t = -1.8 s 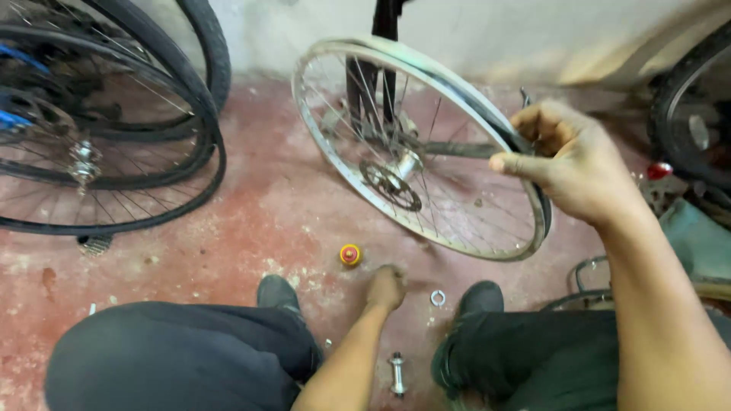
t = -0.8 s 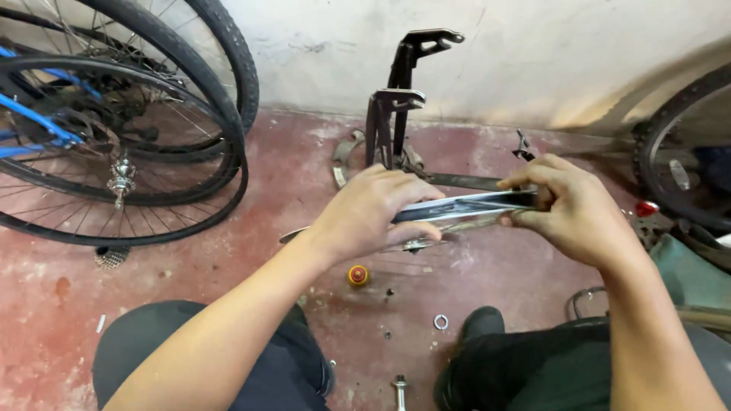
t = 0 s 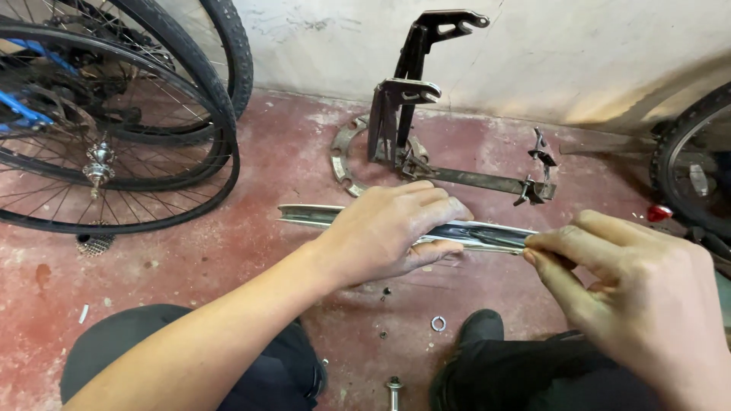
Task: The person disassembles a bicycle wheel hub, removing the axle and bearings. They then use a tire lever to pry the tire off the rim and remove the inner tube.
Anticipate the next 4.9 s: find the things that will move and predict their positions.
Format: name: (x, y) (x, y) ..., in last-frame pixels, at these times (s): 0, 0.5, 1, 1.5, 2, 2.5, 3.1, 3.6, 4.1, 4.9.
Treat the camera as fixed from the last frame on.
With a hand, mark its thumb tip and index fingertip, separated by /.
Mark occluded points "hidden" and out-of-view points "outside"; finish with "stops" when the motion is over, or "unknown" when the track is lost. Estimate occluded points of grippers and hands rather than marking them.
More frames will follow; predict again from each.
silver spoked bicycle wheel: (440, 235) (447, 235) (442, 233) (437, 231) (442, 243) (443, 248) (440, 249) (440, 250) (447, 255) (442, 267)
black quick-release skewer: (508, 244) (515, 244) (507, 238) (501, 236) (508, 245) (498, 247) (497, 250) (510, 251) (522, 254) (504, 262)
black rubber rim strip: (474, 234) (481, 236) (479, 230) (474, 229) (481, 243) (481, 248) (479, 252) (494, 257) (507, 263) (512, 290)
left hand: (457, 249)/(465, 219) (464, 251)/(471, 223) (460, 246)/(466, 217) (455, 246)/(459, 218) (467, 259)/(469, 228) (467, 265)/(470, 232) (464, 267)/(468, 237) (471, 272)/(472, 241) (477, 277)/(480, 247) (475, 278)/(465, 270)
right hand: (544, 258)/(539, 249) (542, 259)/(539, 256) (526, 250)/(523, 249) (518, 249)/(521, 245) (525, 257)/(534, 266) (513, 257)/(554, 260) (507, 252)/(554, 265) (522, 240)/(567, 257) (526, 237)/(574, 250) (483, 243)/(508, 260)

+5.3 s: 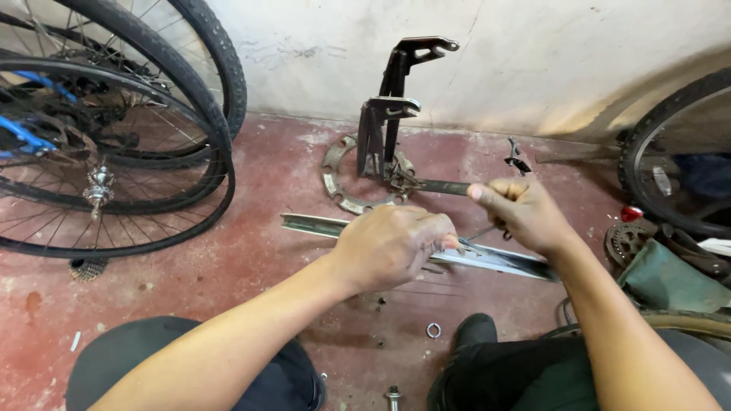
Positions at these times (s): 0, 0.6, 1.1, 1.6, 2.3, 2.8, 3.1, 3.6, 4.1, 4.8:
silver spoked bicycle wheel: (425, 249) (435, 244) (438, 252) (417, 234) (416, 231) (417, 231) (417, 233) (424, 232) (422, 239) (402, 228)
black quick-release skewer: (487, 231) (508, 217) (512, 221) (499, 221) (477, 223) (464, 212) (462, 213) (469, 221) (459, 210) (492, 216)
black rubber rim strip: (485, 253) (503, 238) (531, 257) (489, 227) (454, 210) (455, 212) hidden hidden hidden (454, 195)
left hand: (450, 242)/(439, 240) (449, 230)/(450, 226) (471, 235)/(456, 244) (433, 205)/(423, 216) (443, 203)/(427, 209) (440, 202)/(425, 213) (442, 221)/(432, 214) (453, 206)/(439, 212) (435, 213)/(436, 219) (423, 189)/(412, 201)
right hand: (474, 191)/(495, 223) (554, 142)/(548, 194) (531, 144)/(545, 192) (507, 200)/(510, 176) (463, 216)/(461, 207) (464, 224)/(465, 221) (460, 223)/(463, 221) (462, 217)/(465, 218) (460, 224)/(462, 227) (516, 219)/(495, 215)

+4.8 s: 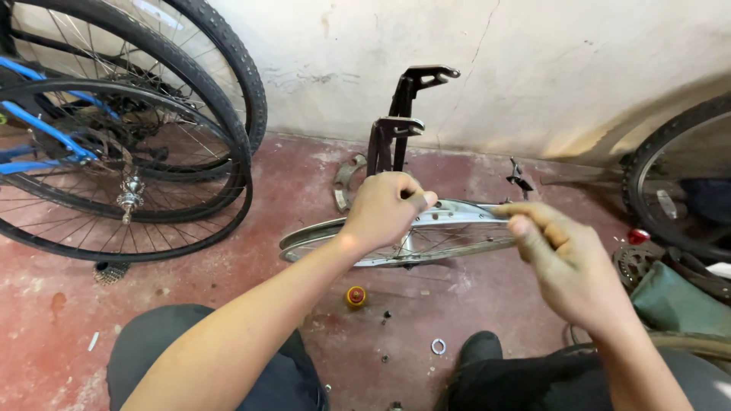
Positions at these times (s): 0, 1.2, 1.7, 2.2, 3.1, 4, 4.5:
silver spoked bicycle wheel: (409, 234) (409, 228) (413, 224) (411, 223) (405, 223) (412, 216) (413, 215)
black quick-release skewer: (491, 223) (461, 223) (455, 227) (445, 227) (430, 224) (465, 207) (480, 185)
black rubber rim strip: (457, 204) (468, 194) (472, 190) (468, 190) (452, 190) (468, 175) (469, 175)
left hand: (429, 199)/(419, 210) (426, 196)/(433, 193) (431, 189)/(437, 188) (430, 194)/(437, 191) (434, 201)/(422, 198) (448, 184)/(435, 185) (451, 188)/(438, 190)
right hand: (512, 225)/(494, 222) (469, 253)/(474, 223) (455, 248)/(462, 222) (437, 239)/(433, 234) (429, 232)/(414, 236) (469, 214)/(458, 214) (480, 196)/(486, 201)

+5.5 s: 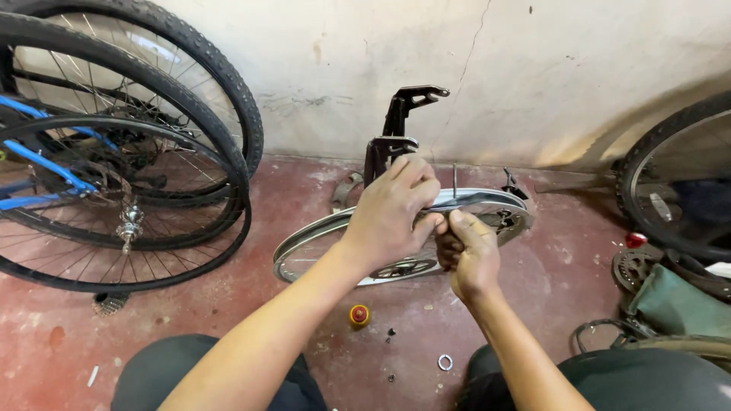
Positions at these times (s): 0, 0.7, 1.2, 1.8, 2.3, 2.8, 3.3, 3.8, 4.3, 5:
silver spoked bicycle wheel: (403, 237) (406, 236) (388, 237) (383, 245) (393, 250) (386, 249) (335, 250) (332, 250) stops
black quick-release skewer: (455, 208) (508, 203) (449, 203) (482, 208) (515, 215) (505, 218) (419, 230) (429, 221) (416, 219) (417, 228)
black rubber rim strip: (459, 202) (476, 203) (437, 208) (468, 213) (490, 216) (463, 216) (295, 238) (295, 248) (287, 247) (290, 259)
left hand: (444, 219)/(425, 205) (442, 209)/(445, 202) (430, 233)/(423, 191) (435, 216)/(445, 201) (451, 234)/(470, 220) (452, 236)/(426, 203) (408, 221)/(388, 213) (405, 223)/(384, 216) (388, 213)/(385, 210) (398, 230)/(387, 214)
right hand: (460, 211)/(441, 229) (514, 200)/(496, 215) (457, 210)/(445, 227) (484, 215)/(478, 225) (517, 223)/(510, 236) (505, 219)/(489, 234) (429, 226)/(417, 245) (440, 216)/(431, 231) (426, 220)/(410, 234) (435, 208)/(419, 226)

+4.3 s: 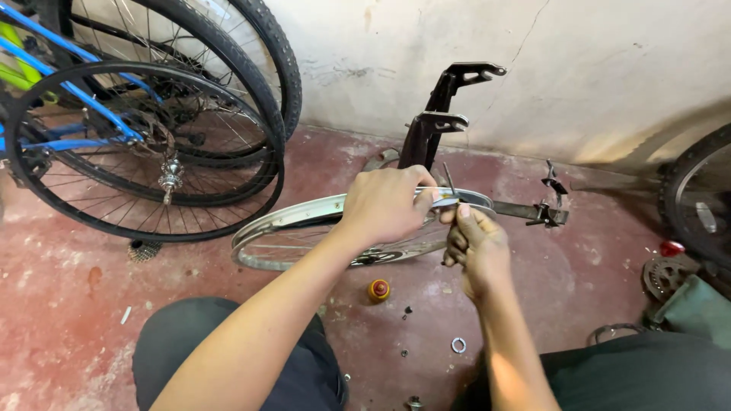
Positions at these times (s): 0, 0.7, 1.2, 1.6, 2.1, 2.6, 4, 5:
silver spoked bicycle wheel: (364, 229) (364, 232) (370, 225) (370, 228) (372, 230) (374, 223) (371, 216) (372, 210)
black quick-release skewer: (456, 205) (458, 215) (455, 241) (455, 250) (456, 261) (443, 274) (435, 331) (435, 331)
black rubber rim strip: (320, 220) (324, 232) (326, 207) (326, 206) (335, 210) (403, 236) (398, 217) (398, 240)
left hand: (430, 196)/(425, 193) (438, 215)/(427, 197) (448, 219)/(446, 204) (447, 219)/(449, 203) (452, 217)/(451, 202) (455, 212)/(457, 194) (413, 191)/(405, 169) (447, 203)/(440, 201)
right hand: (465, 208)/(446, 221) (478, 197)/(458, 213) (457, 218)/(457, 247) (458, 227)/(458, 248) (459, 237)/(460, 262) (444, 252)/(446, 276) (462, 220)/(465, 208) (424, 270)/(438, 257)

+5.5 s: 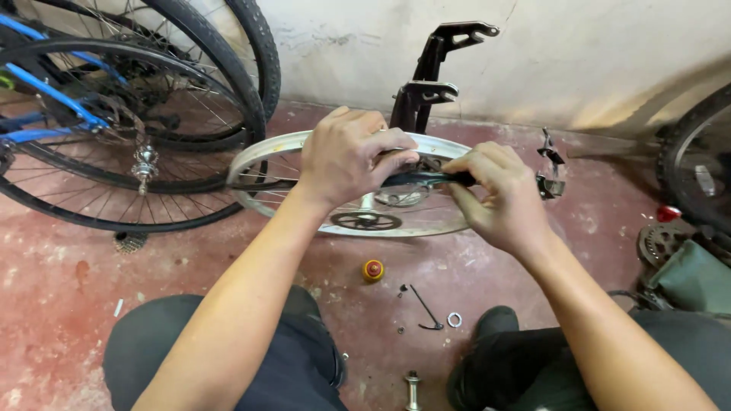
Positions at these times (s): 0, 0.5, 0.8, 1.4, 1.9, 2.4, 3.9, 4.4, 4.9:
silver spoked bicycle wheel: (368, 186) (411, 182) (417, 181) (444, 185) (458, 208) (442, 198) (445, 199) (439, 206) (432, 210)
black rubber rim strip: (411, 179) (451, 172) (451, 182) (427, 212) (446, 230) (460, 202) (429, 221) (462, 208) (448, 227)
left hand: (415, 156)/(405, 150) (454, 174)/(447, 145) (465, 173)/(460, 149) (436, 163)/(438, 142) (477, 184)/(489, 175) (464, 192)/(450, 172) (437, 174)/(446, 152) (461, 200)/(468, 178) (449, 208)/(446, 184)
right hand: (446, 184)/(445, 171) (463, 178)/(466, 167) (475, 194)/(477, 173) (470, 239)/(475, 219) (459, 231)/(458, 240) (491, 189)/(479, 195) (490, 222)/(488, 220) (481, 192)/(474, 178) (466, 203)/(470, 202)

